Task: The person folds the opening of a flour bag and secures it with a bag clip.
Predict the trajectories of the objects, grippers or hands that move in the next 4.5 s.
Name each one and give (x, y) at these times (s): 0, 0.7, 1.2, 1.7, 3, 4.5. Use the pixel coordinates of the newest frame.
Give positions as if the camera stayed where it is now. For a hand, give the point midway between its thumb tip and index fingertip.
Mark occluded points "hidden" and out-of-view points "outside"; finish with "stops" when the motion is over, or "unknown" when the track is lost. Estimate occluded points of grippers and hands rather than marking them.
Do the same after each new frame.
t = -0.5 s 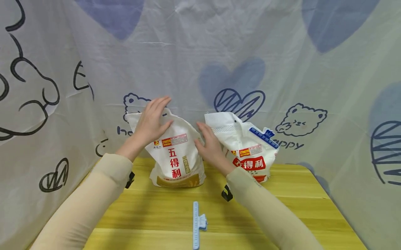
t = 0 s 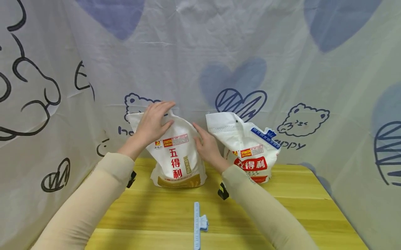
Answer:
left hand: (174, 113) (172, 120) (169, 125) (167, 129) (170, 125) (171, 127)
right hand: (193, 129) (194, 132) (193, 134) (192, 137) (192, 140) (200, 143)

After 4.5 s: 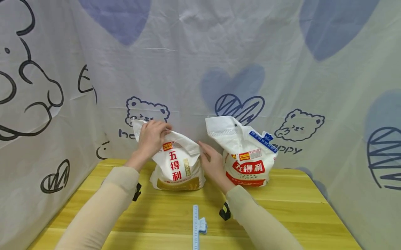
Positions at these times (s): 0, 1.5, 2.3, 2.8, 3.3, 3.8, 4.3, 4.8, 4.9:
light blue bag clip: (197, 226) (197, 226) (197, 226) (197, 226) (197, 225) (197, 223) (197, 221) (195, 212) (195, 208)
right hand: (199, 146) (200, 194) (201, 215) (201, 216) (201, 216) (200, 214) (200, 210) (199, 202) (199, 199)

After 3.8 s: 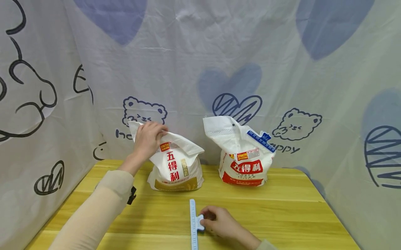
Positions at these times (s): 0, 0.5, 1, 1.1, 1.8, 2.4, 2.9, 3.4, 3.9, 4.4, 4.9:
light blue bag clip: (195, 224) (194, 221) (193, 212) (193, 208) (195, 187) (195, 171) (196, 160) (196, 151) (196, 144) (195, 137) (193, 134)
right hand: (198, 214) (197, 211) (197, 202) (197, 200) (200, 182) (200, 169) (200, 159) (201, 150) (200, 143) (199, 136) (198, 133)

